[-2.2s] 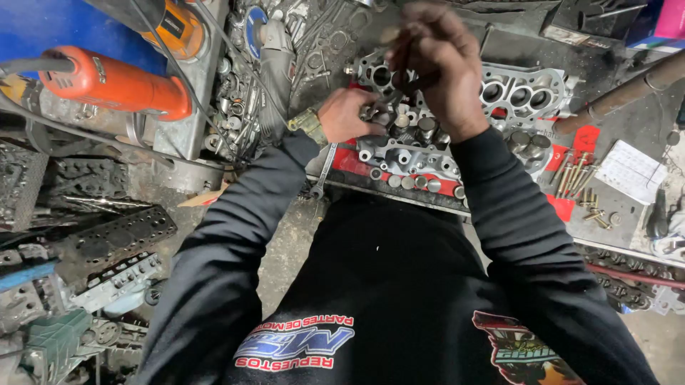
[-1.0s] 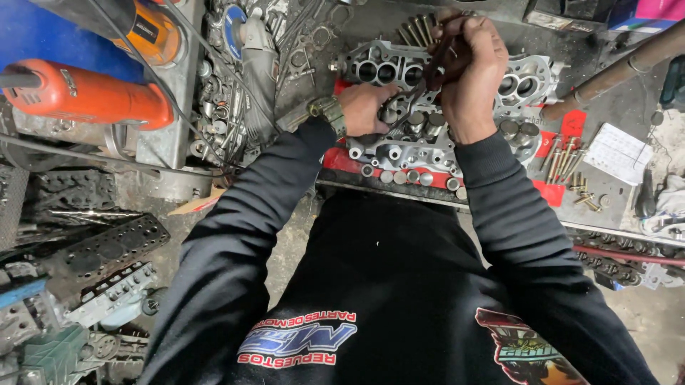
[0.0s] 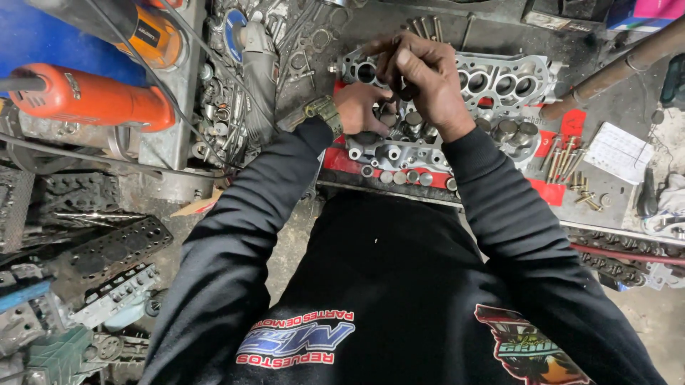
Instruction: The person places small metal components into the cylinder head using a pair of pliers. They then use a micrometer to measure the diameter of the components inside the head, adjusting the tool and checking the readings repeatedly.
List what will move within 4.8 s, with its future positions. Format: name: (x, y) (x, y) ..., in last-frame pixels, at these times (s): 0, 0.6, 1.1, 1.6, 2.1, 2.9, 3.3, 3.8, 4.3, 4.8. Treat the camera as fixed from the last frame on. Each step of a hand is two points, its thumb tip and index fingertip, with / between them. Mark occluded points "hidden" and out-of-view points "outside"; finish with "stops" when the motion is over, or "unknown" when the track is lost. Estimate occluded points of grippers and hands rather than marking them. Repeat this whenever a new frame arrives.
red-handled pliers: (400, 83) (436, 68) (470, 76) (472, 78) (461, 84) (449, 84) (449, 84) (515, 75) (497, 85) (490, 84)
left hand: (382, 135)/(387, 113) (391, 122)/(391, 100) (392, 79)/(401, 71) (423, 130)/(405, 107) (410, 134)/(418, 101) (413, 134)/(419, 111) (418, 135)/(421, 114) (399, 62)/(405, 74) (434, 135)/(439, 107) (430, 135)/(445, 101)
right hand: (396, 54)/(372, 52) (489, 22)/(464, 11) (524, 32)/(496, 27) (529, 38)/(493, 39) (501, 51)/(474, 51) (481, 40)/(450, 54) (464, 47)/(445, 66) (591, 31)/(573, 16) (542, 53)/(518, 39) (530, 58)/(504, 43)

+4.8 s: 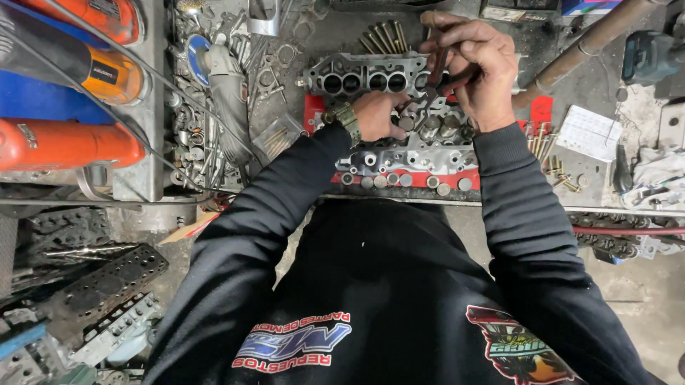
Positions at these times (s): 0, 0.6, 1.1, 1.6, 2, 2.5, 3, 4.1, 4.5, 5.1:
red-handled pliers: (437, 83) (431, 88) (449, 82) (510, 78) (529, 83) (523, 76) (481, 81) (454, 84) (463, 83) (469, 82)
left hand: (399, 137)/(407, 102) (402, 140)/(408, 119) (410, 133)/(409, 123) (391, 103)/(395, 88) (401, 110)/(397, 90) (371, 76)/(378, 77) (403, 132)/(422, 109) (413, 138)/(415, 119) (415, 139)/(420, 112) (414, 141)/(419, 116)
right hand: (468, 55)/(443, 43) (458, 44)/(444, 60) (489, 47)/(461, 40) (583, 33)/(562, 22) (592, 39)/(570, 34) (575, 29)/(554, 27) (524, 32)/(506, 27) (475, 52)/(446, 38) (481, 53)/(458, 40) (472, 62)/(465, 40)

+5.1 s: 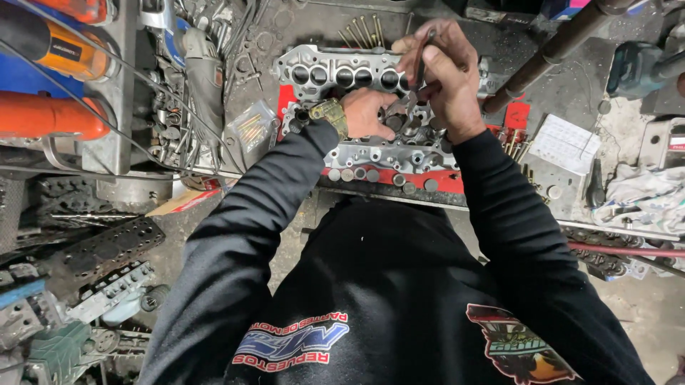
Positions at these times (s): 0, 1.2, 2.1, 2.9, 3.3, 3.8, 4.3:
red-handled pliers: (415, 86) (485, 69) (454, 97) (450, 101) (445, 97) (443, 100) (441, 101)
left hand: (385, 140)/(391, 114) (392, 71)/(378, 95) (404, 138)/(417, 109) (402, 138)/(412, 113) (400, 137)/(414, 107) (400, 138)/(411, 116) (405, 142)/(413, 121)
right hand: (417, 65)/(411, 43) (583, 16)/(540, 28) (494, 67)/(466, 71) (488, 75)/(460, 81) (476, 63)/(453, 77) (474, 74)/(458, 83) (456, 71)/(449, 103)

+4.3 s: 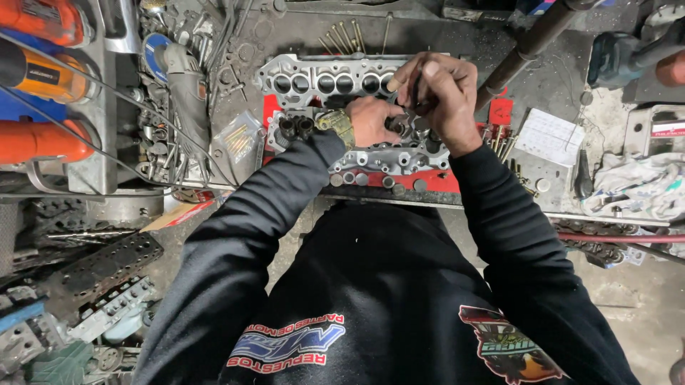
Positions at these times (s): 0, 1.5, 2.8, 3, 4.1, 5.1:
red-handled pliers: (415, 98) (503, 109) (489, 105) (509, 105) (568, 105) (547, 101)
left hand: (393, 141)/(399, 119) (425, 132)/(456, 106) (434, 141)/(446, 121) (437, 134)/(438, 124) (456, 139)/(450, 118) (451, 139)/(465, 120)
right hand: (427, 68)/(424, 101) (554, 80)/(525, 88) (507, 78)/(486, 102) (558, 80)/(523, 87) (650, 73)/(608, 90) (573, 77)/(544, 83)

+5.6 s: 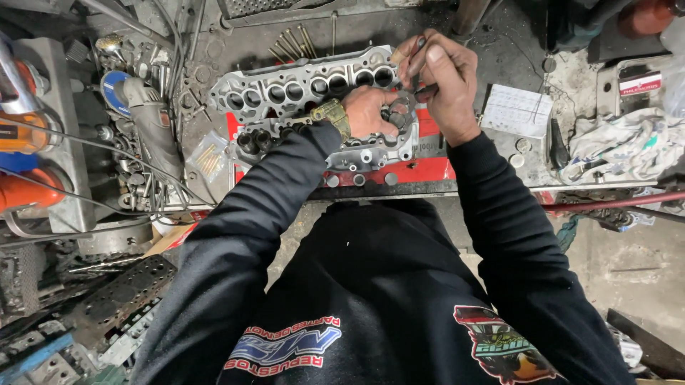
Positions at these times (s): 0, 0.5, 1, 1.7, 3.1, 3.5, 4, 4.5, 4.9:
red-handled pliers: (413, 90) (426, 98) (621, 141) (574, 111) (572, 129) stops
handful of metal valve tappets: hidden hidden (390, 108) (470, 150) (473, 161) (471, 173) (486, 150) (471, 142) (448, 137)
left hand: (391, 134)/(396, 116) (393, 129)/(399, 109) (408, 111)/(414, 100) (476, 125)/(479, 136) (464, 134)/(473, 139) (499, 125)/(478, 147) (499, 138)/(494, 148) (450, 153)/(443, 137) (428, 174)/(419, 150)
right hand: (431, 52)/(413, 75) (441, 88)/(417, 87) (630, 115)/(613, 134) (588, 108)/(609, 102) (473, 178)/(483, 159) (464, 189)/(470, 162) (485, 134)/(471, 135) (469, 115)/(465, 118) (448, 114)/(441, 120)

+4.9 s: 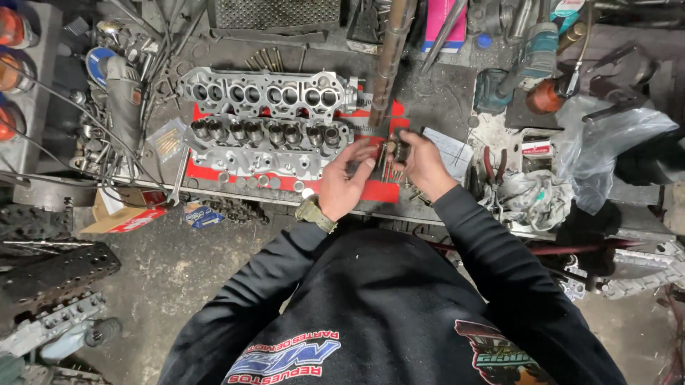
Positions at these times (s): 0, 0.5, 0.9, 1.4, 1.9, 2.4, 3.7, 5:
handful of metal valve tappets: (399, 150) (406, 46) (394, 12) (390, 24) (384, 12) (385, 15) (390, 16) (405, 21)
left hand: (373, 163)/(369, 140) (374, 98)/(368, 40) (383, 27)/(366, 0) stops
right hand: (401, 129)/(396, 135) (407, 12)/(399, 30) outside (398, 8)/outside outside outside outside (414, 9)/outside

